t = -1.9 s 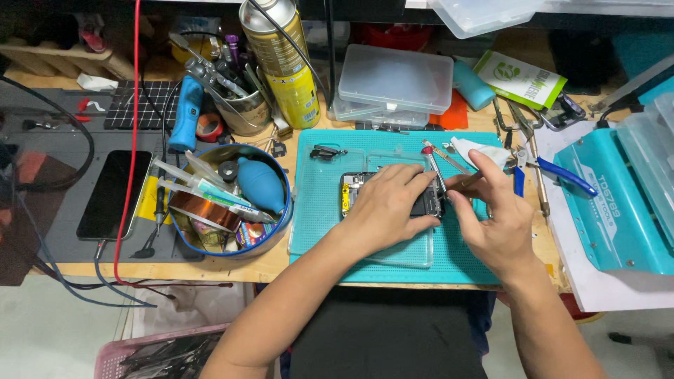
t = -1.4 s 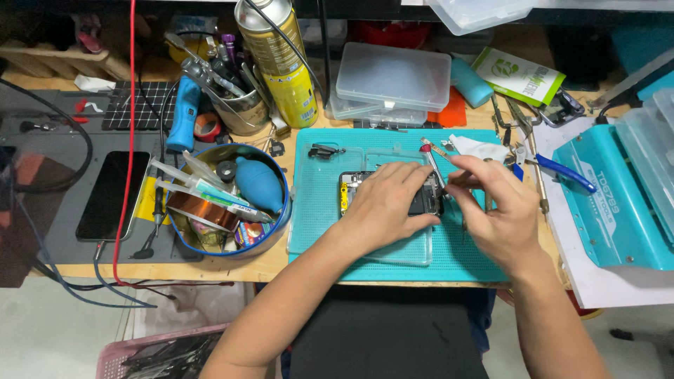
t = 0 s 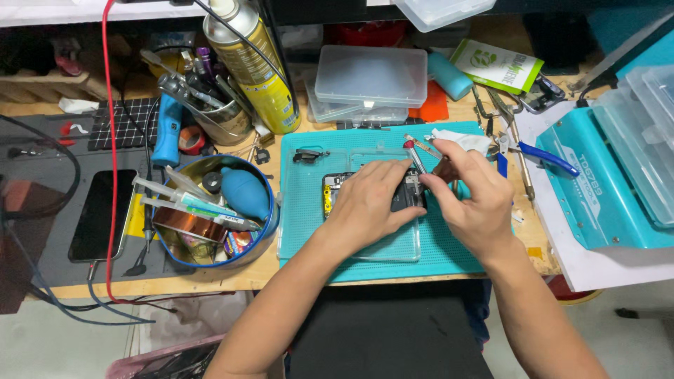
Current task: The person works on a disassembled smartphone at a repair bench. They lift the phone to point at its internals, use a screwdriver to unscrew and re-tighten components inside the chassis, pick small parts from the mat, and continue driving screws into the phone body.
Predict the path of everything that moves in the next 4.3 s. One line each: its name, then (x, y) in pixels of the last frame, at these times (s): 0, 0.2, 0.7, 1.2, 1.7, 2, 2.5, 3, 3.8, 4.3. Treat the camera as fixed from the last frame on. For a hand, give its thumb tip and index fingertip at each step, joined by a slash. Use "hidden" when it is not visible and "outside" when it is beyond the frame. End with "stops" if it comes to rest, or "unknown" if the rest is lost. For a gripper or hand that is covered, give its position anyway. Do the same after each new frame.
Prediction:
dark bronze precision screwdriver: (438, 172) (432, 174) (431, 173) (442, 170) (431, 169) (430, 170) (428, 168) stops
left hand: (420, 213)/(409, 161) (416, 215)/(406, 160) (413, 218)/(404, 160) (414, 221)/(406, 174) (415, 222)/(409, 186) stops

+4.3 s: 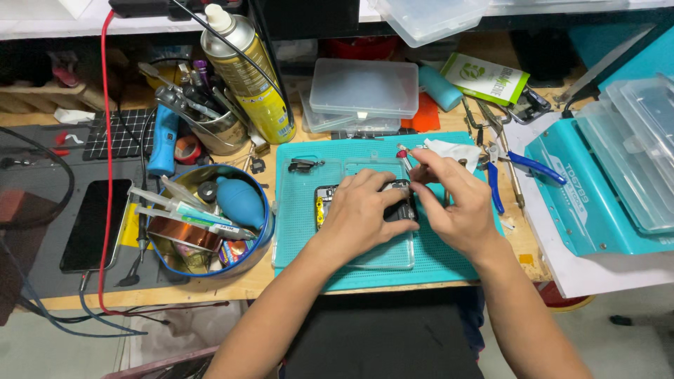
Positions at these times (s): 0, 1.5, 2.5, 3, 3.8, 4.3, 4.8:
dark bronze precision screwdriver: (417, 177) (425, 161) (412, 163) stops
left hand: (412, 229)/(404, 195) (414, 229)/(396, 175) (412, 228)/(398, 187) stops
right hand: (414, 182)/(419, 148) (419, 170)/(431, 127) (405, 165)/(405, 138) (408, 166)/(410, 133) (412, 169)/(421, 133) (412, 169)/(422, 133) (406, 166)/(417, 133)

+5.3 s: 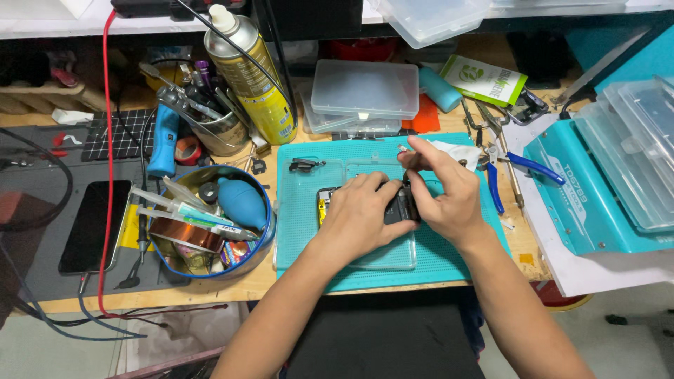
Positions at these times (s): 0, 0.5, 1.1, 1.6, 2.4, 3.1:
dark bronze precision screwdriver: (411, 166) (411, 163) (430, 158) (424, 169) stops
right hand: (410, 170)/(412, 134) (409, 168)/(414, 133) (420, 167)/(441, 125) (418, 177)/(433, 137) (414, 169)/(418, 132) (416, 171)/(420, 135)

